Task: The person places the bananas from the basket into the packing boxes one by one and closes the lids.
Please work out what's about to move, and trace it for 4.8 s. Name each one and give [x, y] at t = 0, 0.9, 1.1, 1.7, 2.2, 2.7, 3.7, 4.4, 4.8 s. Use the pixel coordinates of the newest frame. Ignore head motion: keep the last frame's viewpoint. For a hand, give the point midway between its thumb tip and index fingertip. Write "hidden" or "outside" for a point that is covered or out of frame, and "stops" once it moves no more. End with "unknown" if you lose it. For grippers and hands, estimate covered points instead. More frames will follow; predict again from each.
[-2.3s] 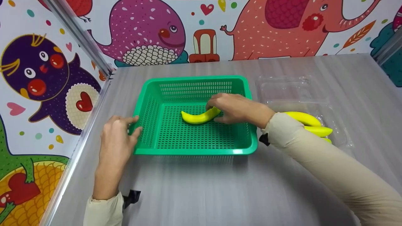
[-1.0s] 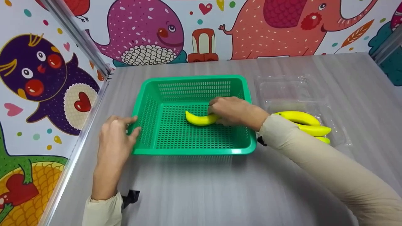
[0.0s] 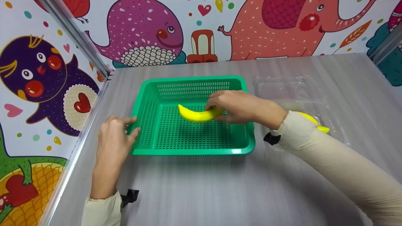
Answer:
yellow banana: [200, 116] [225, 107] [232, 107] [254, 113] [274, 119] [292, 127] [298, 135] stops
left hand: [137, 126] [137, 127] [137, 126] [137, 126] [137, 126] [137, 126] [137, 126] [136, 126] [143, 119]
right hand: [211, 120] [237, 112] [243, 113] [264, 120] [283, 127] [300, 135] [305, 144] [313, 133] [324, 122]

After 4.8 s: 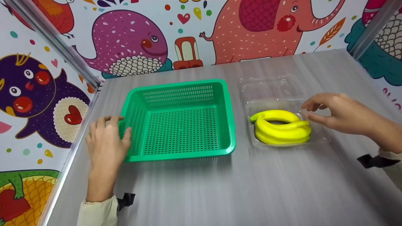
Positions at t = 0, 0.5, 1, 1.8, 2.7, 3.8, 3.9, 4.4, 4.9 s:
clear plastic clamshell box: [280, 110] [280, 110] [280, 110] [280, 110] [280, 110] [281, 109] [281, 109] [281, 104] [282, 101]
left hand: [128, 127] [186, 94] [233, 85] [252, 88] [255, 87] [251, 92] [251, 92] [251, 89] [246, 84]
right hand: [303, 118] [306, 105] [305, 99] [302, 95] [302, 94] [301, 97] [301, 97] [303, 95] [305, 95]

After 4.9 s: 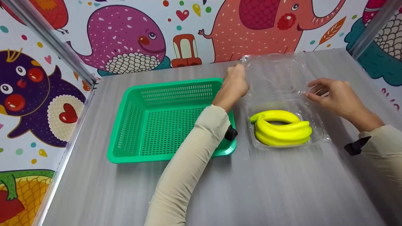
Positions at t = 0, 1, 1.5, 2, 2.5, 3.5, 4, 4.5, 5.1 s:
clear plastic clamshell box: [282, 101] [285, 102] [288, 107] [288, 115] [288, 120] [287, 123] stops
left hand: [246, 83] [250, 85] [253, 91] [256, 105] [252, 118] [246, 129] [244, 131] [264, 152] [262, 160]
right hand: [305, 95] [318, 85] [323, 87] [325, 98] [327, 111] [324, 126] [325, 126] [325, 125] [325, 132]

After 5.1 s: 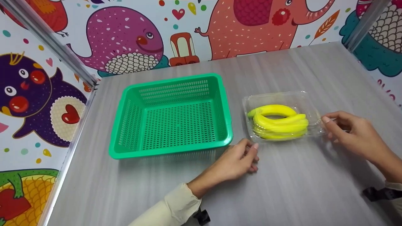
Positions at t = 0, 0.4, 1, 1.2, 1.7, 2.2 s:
left hand: [259, 152] [254, 140] [258, 142] [258, 143] [258, 143] [256, 156]
right hand: [321, 123] [319, 129] [320, 136] [319, 137] [319, 137] [327, 135]

